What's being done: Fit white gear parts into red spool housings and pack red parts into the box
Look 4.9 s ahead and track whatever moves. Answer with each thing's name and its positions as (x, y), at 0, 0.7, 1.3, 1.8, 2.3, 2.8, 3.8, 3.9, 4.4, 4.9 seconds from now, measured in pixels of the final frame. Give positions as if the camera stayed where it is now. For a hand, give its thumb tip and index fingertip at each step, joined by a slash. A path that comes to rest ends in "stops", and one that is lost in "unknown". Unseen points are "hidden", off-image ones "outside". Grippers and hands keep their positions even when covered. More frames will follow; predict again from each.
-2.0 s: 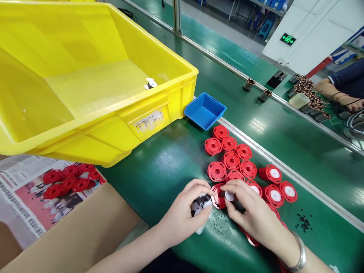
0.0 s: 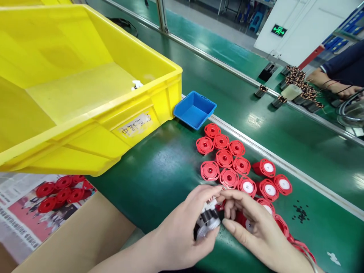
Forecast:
handful of white and black gear parts: (208, 221) (221, 209) (203, 168) (214, 179) (219, 188) (216, 187) (213, 182) stops
white gear part: hidden (236, 199) (235, 178) (233, 178) stops
white gear part: hidden hidden hidden (219, 177) (223, 187) (221, 186) (261, 166) (257, 164) (249, 165) (248, 164)
left hand: (211, 226)/(222, 190) (231, 217)/(239, 200) (202, 150)/(208, 149) (223, 185)/(225, 184) (221, 193)/(229, 195) (221, 190)/(226, 195) (226, 184)/(233, 182) (225, 185)/(233, 184) stops
right hand: (228, 222)/(224, 196) (236, 204)/(240, 203) (235, 182)/(229, 176) (233, 183)/(230, 174) (239, 193)/(239, 179) (237, 191)/(233, 177) (259, 170)/(259, 164) (256, 168)/(255, 161) (247, 168)/(242, 163) (247, 167)/(244, 160)

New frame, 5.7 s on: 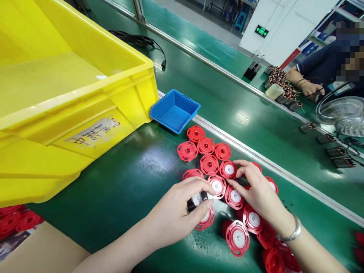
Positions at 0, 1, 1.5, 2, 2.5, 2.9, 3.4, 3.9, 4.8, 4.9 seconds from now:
handful of white and black gear parts: (197, 200) (195, 218) (169, 184) (174, 188) (175, 188) (175, 189) (176, 189) (180, 192) stops
white gear part: hidden (220, 208) (206, 181) (199, 182) (198, 180) (192, 182) (193, 185) (194, 184) stops
red spool housing: (193, 175) (193, 175) (193, 182) (193, 184) (194, 184) (196, 183) stops
left hand: (210, 203)/(217, 199) (213, 206)/(220, 178) (180, 181)/(188, 176) (181, 182)/(188, 181) (181, 184)/(187, 185) (183, 183)/(191, 180) (184, 183)/(193, 177) (190, 196)/(195, 175) (193, 195)/(196, 178) (192, 195)/(196, 178)
right hand: (231, 181)/(237, 179) (224, 209)/(213, 205) (198, 187)/(193, 184) (195, 185)/(186, 180) (196, 185)/(186, 178) (195, 192)/(190, 175) (212, 196)/(206, 183) (201, 197)/(193, 180) (211, 200)/(203, 181) (221, 199)/(212, 195)

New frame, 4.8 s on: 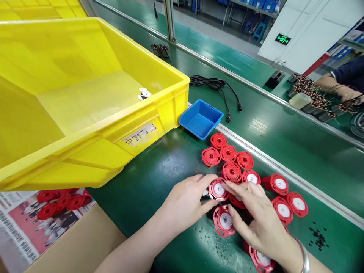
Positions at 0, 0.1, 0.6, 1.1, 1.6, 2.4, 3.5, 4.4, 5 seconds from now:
white gear part: (219, 190) (219, 189) (219, 189) (219, 189) (220, 190) (221, 189) (239, 169) (236, 171) (233, 171)
right hand: (236, 207)/(230, 186) (248, 206)/(239, 201) (242, 208)/(238, 186) (250, 209)/(240, 201) (251, 208)/(244, 199) (219, 196)/(218, 189) (239, 171)/(240, 169) (236, 175)/(238, 169) (239, 186)/(240, 164)

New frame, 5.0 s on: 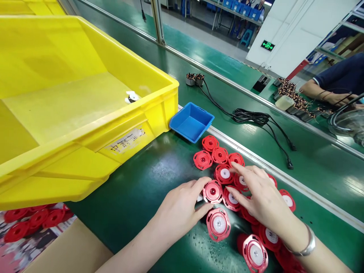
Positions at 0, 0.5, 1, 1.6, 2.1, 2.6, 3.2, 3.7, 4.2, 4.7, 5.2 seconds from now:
white gear part: hidden hidden hidden (222, 191) (216, 192) (213, 191) (214, 190) (215, 191) (215, 191) (223, 193) (225, 193)
left hand: (209, 203)/(212, 185) (213, 209)/(211, 180) (195, 208)/(207, 171) (208, 204)/(209, 178) (211, 203)/(211, 180) (211, 204)/(211, 181) stops
right hand: (231, 188)/(232, 166) (232, 196)/(226, 185) (198, 210)/(192, 196) (224, 197)/(217, 188) (228, 202)/(213, 190) (223, 203)/(216, 177) (229, 211)/(221, 187) (233, 212)/(223, 188) (246, 212)/(236, 206) (243, 217)/(229, 196) (244, 217)/(231, 190)

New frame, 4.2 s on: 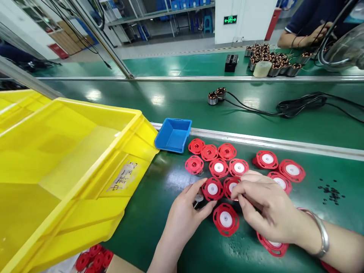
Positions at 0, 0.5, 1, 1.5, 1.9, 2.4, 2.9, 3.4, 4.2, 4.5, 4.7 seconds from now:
handful of white and black gear parts: (198, 199) (198, 201) (199, 201) (200, 200) (200, 202) (201, 202) (201, 202) (183, 208) (230, 197) (226, 195) (213, 179)
white gear part: hidden hidden hidden hidden hidden hidden hidden hidden (235, 186) (240, 181) (241, 146)
left hand: (211, 201)/(208, 182) (211, 201)/(208, 182) (212, 200)/(209, 182) (214, 202)/(209, 184) (213, 201)/(210, 184) (214, 202)/(211, 185) (216, 204)/(210, 186) (201, 201)/(189, 178) (243, 193)/(232, 162) (233, 180)/(229, 166) (212, 165)/(214, 161)
right hand: (238, 201)/(226, 198) (235, 206)/(217, 192) (240, 205)/(218, 184) (244, 200)/(227, 196) (241, 206)/(219, 186) (244, 200)/(228, 194) (253, 196)/(239, 199) (262, 181)/(250, 179) (239, 212)/(234, 190) (238, 195)/(237, 181) (234, 151)/(232, 148)

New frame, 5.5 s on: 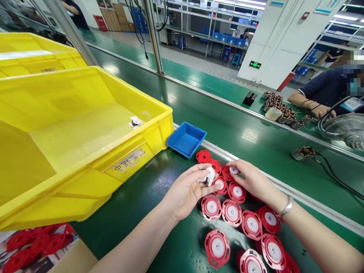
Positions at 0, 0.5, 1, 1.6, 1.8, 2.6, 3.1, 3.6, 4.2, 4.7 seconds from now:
handful of white and black gear parts: (208, 177) (207, 176) (208, 178) (208, 178) (208, 178) (209, 179) (205, 178) (195, 171) (191, 171) hidden
white gear part: hidden hidden hidden hidden hidden hidden (217, 178) (219, 162) (212, 168) (212, 168)
left hand: (209, 171)/(210, 167) (209, 170)/(209, 166) (210, 171)/(211, 167) (210, 172)/(212, 168) (209, 173)/(212, 168) (212, 172)/(212, 169) (211, 178)/(213, 168) (199, 161)/(197, 158) (196, 162)/(193, 157) (203, 173)/(210, 174)
right hand: (231, 173)/(226, 168) (231, 173)/(227, 166) (229, 173)/(224, 168) (232, 172)/(227, 165) (231, 173)/(226, 165) (234, 178)/(230, 166) (218, 180)/(213, 176) (217, 166)/(212, 161) (214, 170)/(208, 160) (227, 167)/(224, 164)

